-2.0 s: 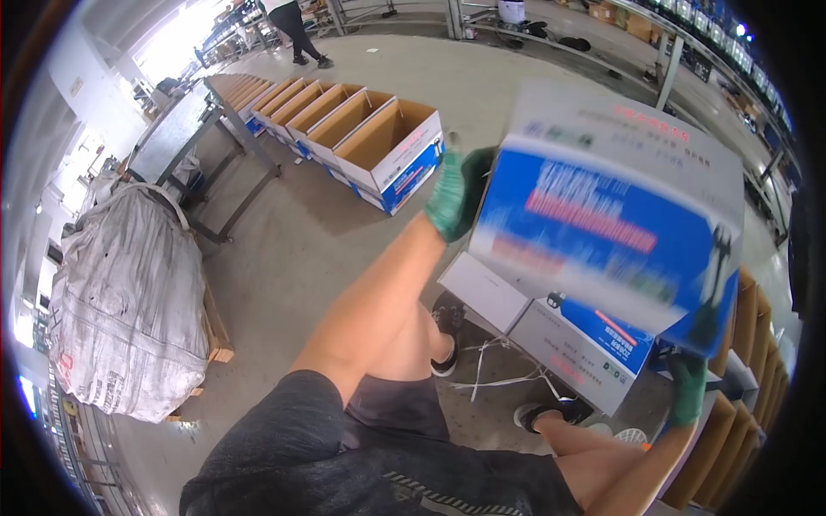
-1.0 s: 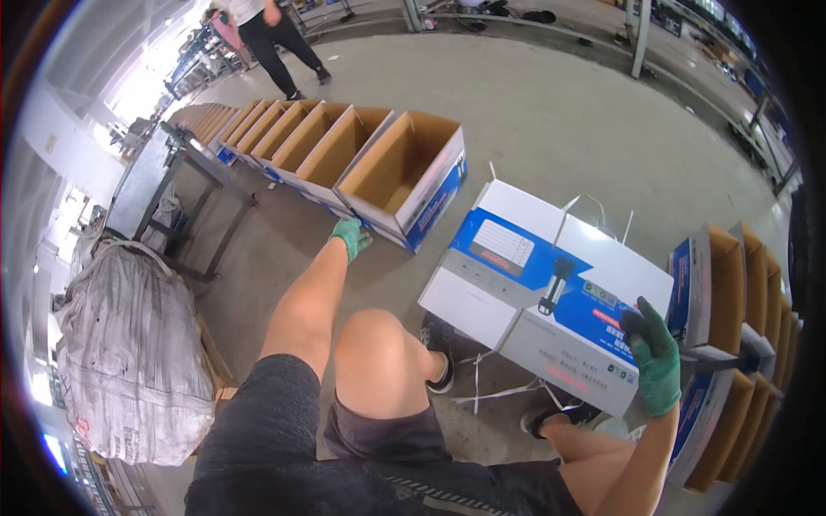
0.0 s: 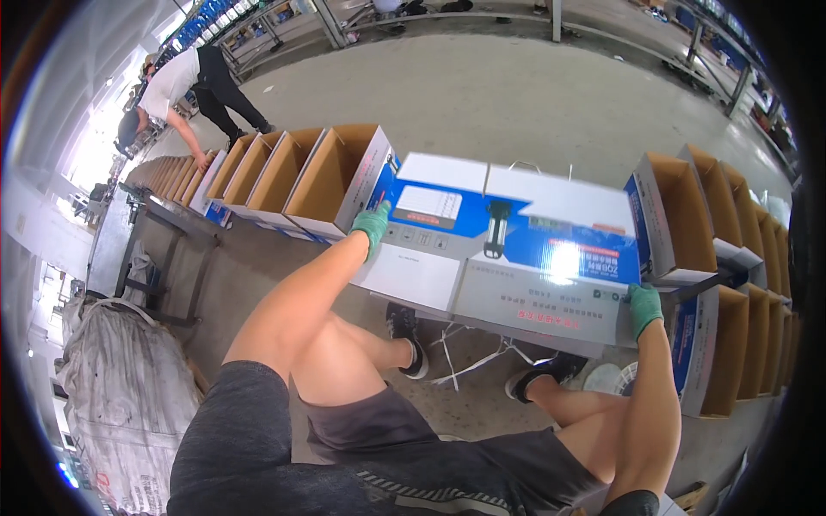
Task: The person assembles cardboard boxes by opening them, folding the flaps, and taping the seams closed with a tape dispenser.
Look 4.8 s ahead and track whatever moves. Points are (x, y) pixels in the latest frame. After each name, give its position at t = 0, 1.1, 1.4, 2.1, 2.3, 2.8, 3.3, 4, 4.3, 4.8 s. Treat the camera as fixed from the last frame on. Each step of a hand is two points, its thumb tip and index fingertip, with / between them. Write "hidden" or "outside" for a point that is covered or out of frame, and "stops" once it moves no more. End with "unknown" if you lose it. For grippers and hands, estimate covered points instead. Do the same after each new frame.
blue and white cardboard box: (501, 252) (463, 228) (501, 203) (511, 212) (510, 210) (502, 232) (519, 235) (535, 240) (534, 240) (518, 232)
blue and orange tape dispenser: hidden (647, 384) (647, 384) (647, 384) (647, 384) (647, 384) (647, 384) (647, 384) (654, 387) (560, 184)
left hand: (389, 203)/(378, 214) (332, 147)/(327, 136) (379, 120)/(401, 116) (435, 170)/(418, 137) (450, 224)/(421, 158) (446, 214)/(425, 157) (431, 190)/(438, 171) (423, 190)/(431, 167) (423, 192)/(432, 169) (432, 196)/(439, 170)
right hand: (630, 285)/(626, 286) (665, 231)/(670, 231) (652, 204)/(658, 210) (572, 244)/(592, 217) (574, 224)/(587, 199) (613, 239)/(597, 212) (625, 228)/(633, 203) (678, 349)/(688, 332) (634, 395)/(654, 379) (606, 175)/(597, 164)

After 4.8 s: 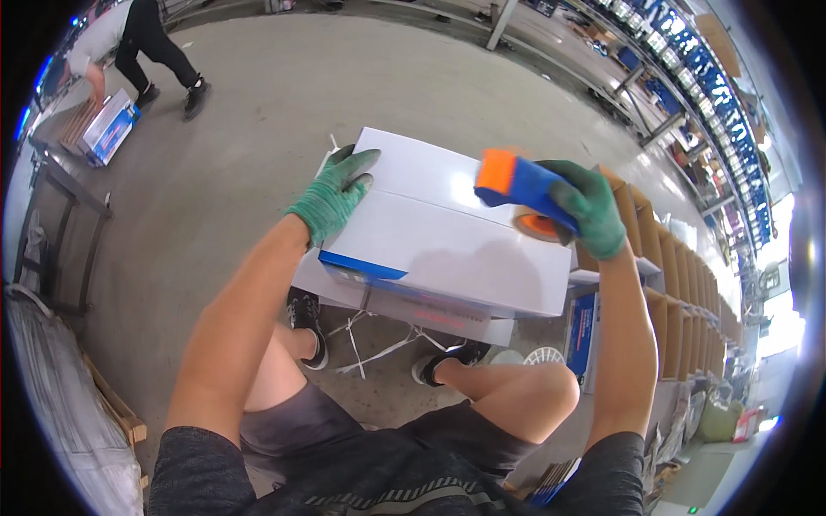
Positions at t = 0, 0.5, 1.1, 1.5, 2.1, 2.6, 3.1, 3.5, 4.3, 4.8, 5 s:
blue and white cardboard box: (449, 226) (428, 219) (428, 219) (428, 219) (435, 223) (460, 219) (471, 227) (464, 227) (454, 225) (431, 155) (417, 165)
blue and orange tape dispenser: (523, 191) (492, 200) (489, 197) (452, 188) (447, 192) (633, 258) (583, 246) (575, 291) (556, 367) stops
left hand: (365, 180)/(376, 154) (402, 164)/(403, 154) (464, 189)/(468, 200) (307, 160)/(306, 167) (376, 209)/(380, 150) (385, 241)/(409, 188) (511, 276)/(533, 240) (571, 281)/(564, 266) (383, 168)/(372, 139) (244, 118)/(312, 126) (264, 144)/(298, 159)
right hand: (557, 188)/(542, 176) (528, 204)/(511, 193) (535, 202)/(514, 192) (488, 190)/(486, 183) (470, 188)/(479, 193) (637, 262)/(644, 257) (573, 258)/(576, 246) (564, 305)/(570, 290) (566, 249)/(563, 239) (563, 258)/(578, 226) (559, 261)/(565, 232)

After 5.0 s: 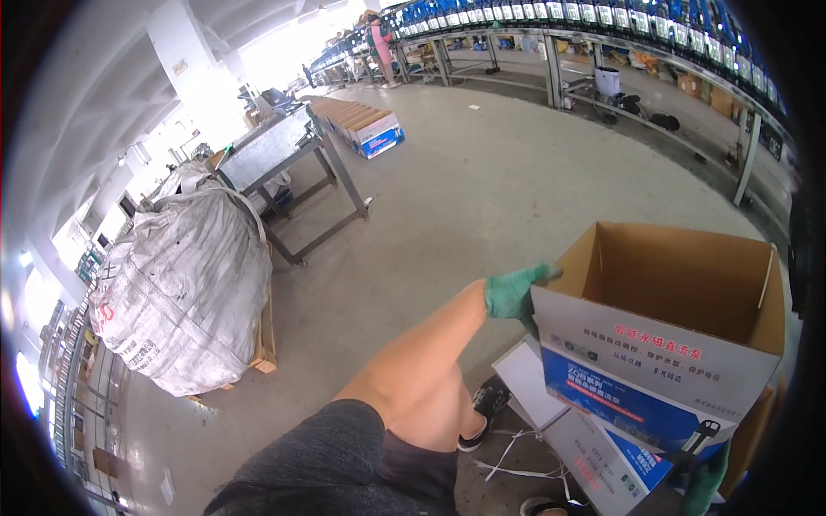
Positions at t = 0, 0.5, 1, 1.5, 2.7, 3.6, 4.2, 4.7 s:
blue and white cardboard box: (656, 338) (553, 213) (510, 268) (478, 230) stops
blue and white cardboard box: (581, 432) (581, 432) (581, 432) (581, 432) (648, 358) (642, 386) (659, 382) (657, 380)
left hand: (552, 261)/(568, 284) (455, 245)/(460, 244) (466, 292)/(465, 287) (443, 264)/(434, 265) (564, 260)/(550, 258) (583, 242)/(571, 218) (631, 342)/(622, 260) (611, 333)/(623, 276)
right hand: (702, 467)/(723, 440) (715, 422)/(724, 396) (672, 436)/(679, 413) (660, 461)/(664, 448) (685, 473)/(695, 456) (719, 470)/(722, 461) (673, 455)/(682, 432) (678, 435)/(704, 421)

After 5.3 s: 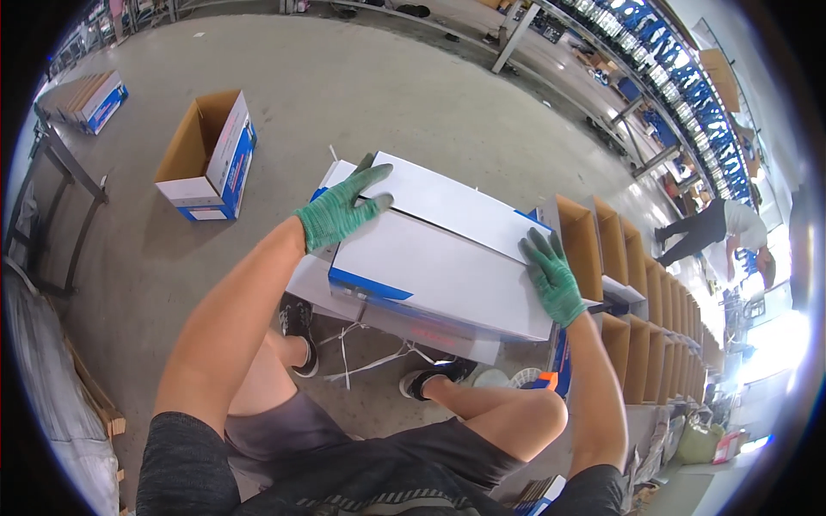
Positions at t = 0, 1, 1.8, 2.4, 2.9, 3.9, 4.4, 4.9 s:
blue and white cardboard box: (441, 248) (459, 261) (445, 246) (428, 240) (428, 240) (444, 251) (462, 252) (465, 256)
blue and orange tape dispenser: (543, 382) (546, 382) (502, 240) (506, 244) (503, 243) (482, 236) (610, 299) (574, 287)
left hand: (385, 203)/(387, 164) (371, 197)/(378, 166) (380, 205)/(388, 171) (450, 216)/(452, 235) (467, 227)/(465, 241) (392, 260)/(416, 192) (384, 269)/(416, 223) (516, 308)/(538, 281)
right hand: (531, 269)/(522, 249) (543, 386)/(568, 373) (519, 234)/(513, 221) (526, 243)/(518, 231) (525, 244)/(516, 232) (494, 233)/(492, 231) (608, 299)/(614, 293) (559, 296)/(560, 285)

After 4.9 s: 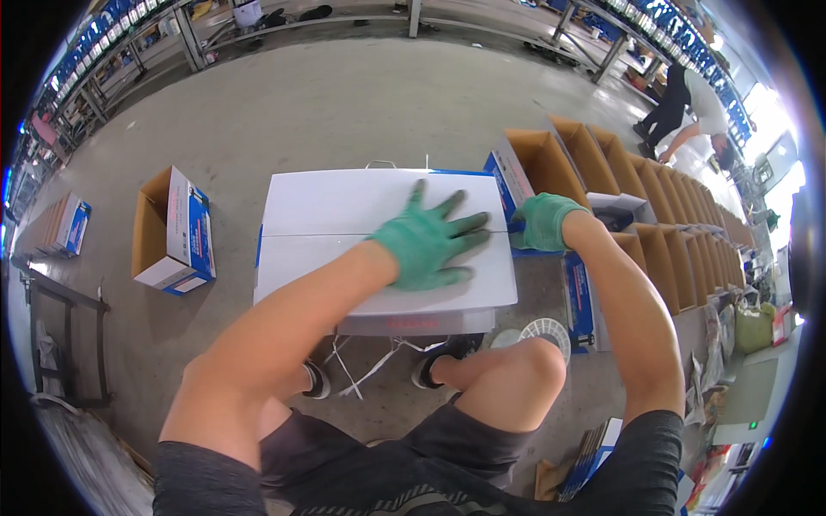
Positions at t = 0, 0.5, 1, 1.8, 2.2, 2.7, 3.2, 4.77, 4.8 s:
blue and white cardboard box: (385, 240) (385, 236) (375, 246) (274, 193) (212, 203) (194, 248) (188, 244) (171, 239) (171, 239)
blue and white cardboard box: (400, 322) (400, 322) (400, 322) (400, 322) (400, 322) (400, 322) (400, 322) (362, 205) (361, 209)
blue and orange tape dispenser: (519, 228) (560, 315) (550, 333) stops
left hand: (462, 274)/(482, 235) (524, 257)/(509, 245) (304, 225)/(293, 184) (199, 255)/(208, 247) (168, 275)/(178, 275) (196, 290)/(201, 293) (208, 279)/(207, 252) (189, 183)/(202, 184) (179, 176)/(191, 175)
right hand: (518, 242)/(520, 228) (546, 315)/(555, 300) (532, 246)/(530, 246) (456, 228)/(443, 177) (414, 216)/(405, 181) (419, 259)/(404, 238) (405, 272)/(392, 259) (504, 249)/(502, 233) (506, 248)/(502, 230)

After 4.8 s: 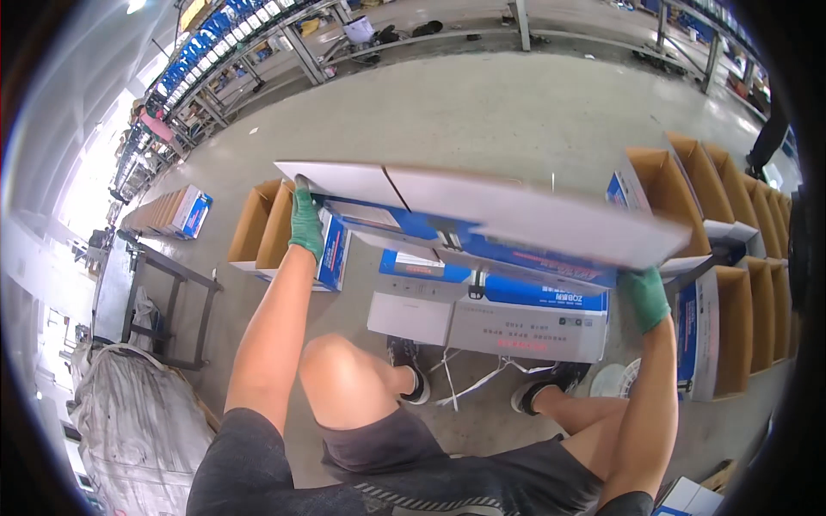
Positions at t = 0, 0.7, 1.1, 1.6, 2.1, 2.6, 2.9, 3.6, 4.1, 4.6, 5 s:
blue and white cardboard box: (484, 226) (471, 224) (481, 219) (488, 241) (489, 251) (488, 263) (495, 260) (504, 259) (502, 261) (490, 259) (469, 263)
blue and orange tape dispenser: (651, 373) (651, 373) (651, 373) (651, 373) (651, 373) (651, 373) (651, 373) (651, 373) (661, 370) (520, 223) (530, 239)
left hand: (307, 181)/(319, 180) (323, 175)/(320, 172) (355, 159)/(372, 152) (442, 222)/(391, 165) (439, 247)/(402, 187) (435, 223)/(424, 194) (437, 226)/(435, 199) (410, 241)/(414, 211) (408, 238)/(411, 208) (413, 241)/(417, 210) (410, 228)/(415, 202)
right hand: (622, 277)/(620, 257) (634, 211)/(634, 208) (603, 193)/(620, 189) (572, 310)/(570, 280) (579, 202)/(584, 179) (592, 233)/(577, 210) (602, 233)/(593, 213) (666, 255)/(660, 236) (643, 378)/(659, 361) (558, 208)/(558, 198) (565, 234)/(563, 214)

